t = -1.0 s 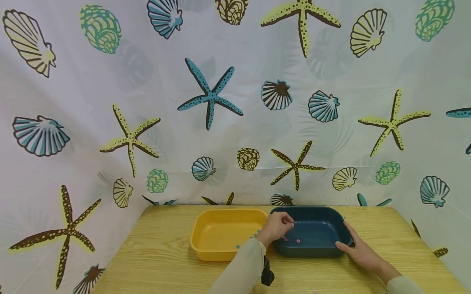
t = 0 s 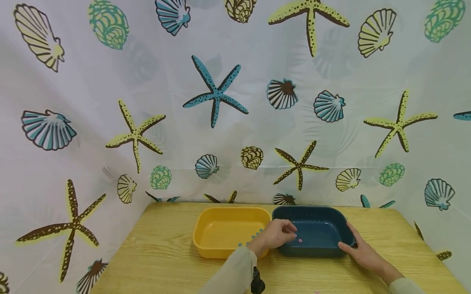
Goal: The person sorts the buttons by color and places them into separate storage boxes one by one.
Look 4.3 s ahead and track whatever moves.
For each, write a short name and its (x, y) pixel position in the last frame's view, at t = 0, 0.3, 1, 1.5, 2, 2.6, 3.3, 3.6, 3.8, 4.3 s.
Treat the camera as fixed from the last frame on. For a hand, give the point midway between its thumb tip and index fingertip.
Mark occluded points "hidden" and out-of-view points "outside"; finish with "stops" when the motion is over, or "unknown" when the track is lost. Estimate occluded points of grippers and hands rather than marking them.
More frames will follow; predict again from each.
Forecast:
small pink button: (316, 292) (316, 292) (316, 292) (316, 292) hidden hidden hidden hidden hidden (297, 250)
left hand: (278, 225) (283, 234) (292, 264) (298, 277) (297, 279) (294, 279) (286, 275) (282, 269) (281, 264) (279, 241)

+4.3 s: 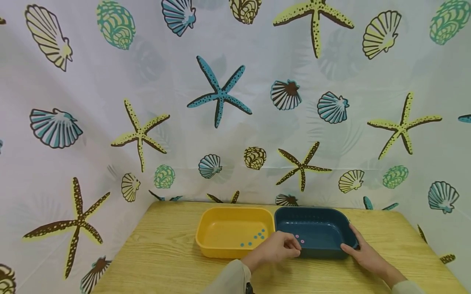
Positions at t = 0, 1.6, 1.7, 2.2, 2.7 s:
small pink button: (300, 251) (293, 225) (292, 224) (290, 221) (287, 219)
left hand: (281, 241) (276, 216) (276, 216) (274, 213) (272, 211)

